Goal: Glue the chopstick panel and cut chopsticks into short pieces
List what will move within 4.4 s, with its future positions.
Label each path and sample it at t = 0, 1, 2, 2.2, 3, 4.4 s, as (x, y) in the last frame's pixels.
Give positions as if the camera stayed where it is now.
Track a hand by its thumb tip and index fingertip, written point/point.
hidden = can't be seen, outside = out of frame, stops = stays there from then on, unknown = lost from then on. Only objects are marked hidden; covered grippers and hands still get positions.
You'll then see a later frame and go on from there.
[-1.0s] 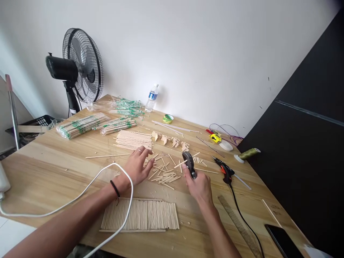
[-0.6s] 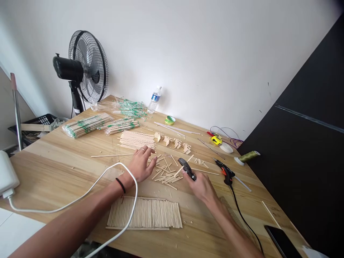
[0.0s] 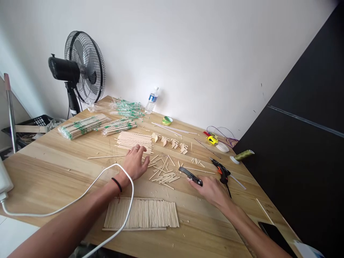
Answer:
grey and black hand cutter: (190, 176) (186, 168) (187, 165) (193, 165) (212, 176) (222, 173)
single wooden chopstick: (181, 167) (180, 168) (186, 166) (188, 166) (187, 186) (189, 170)
small bunch of wooden chopsticks: hidden (137, 167) (124, 150) (121, 146) (156, 172) (159, 171)
left hand: (147, 156)/(146, 153) (147, 165)/(147, 167) unknown
right hand: (189, 178)/(196, 186) (183, 168)/(185, 180) (185, 167)/(185, 176) (189, 167)/(187, 175) (197, 176)/(195, 181) (207, 168)/(205, 170)

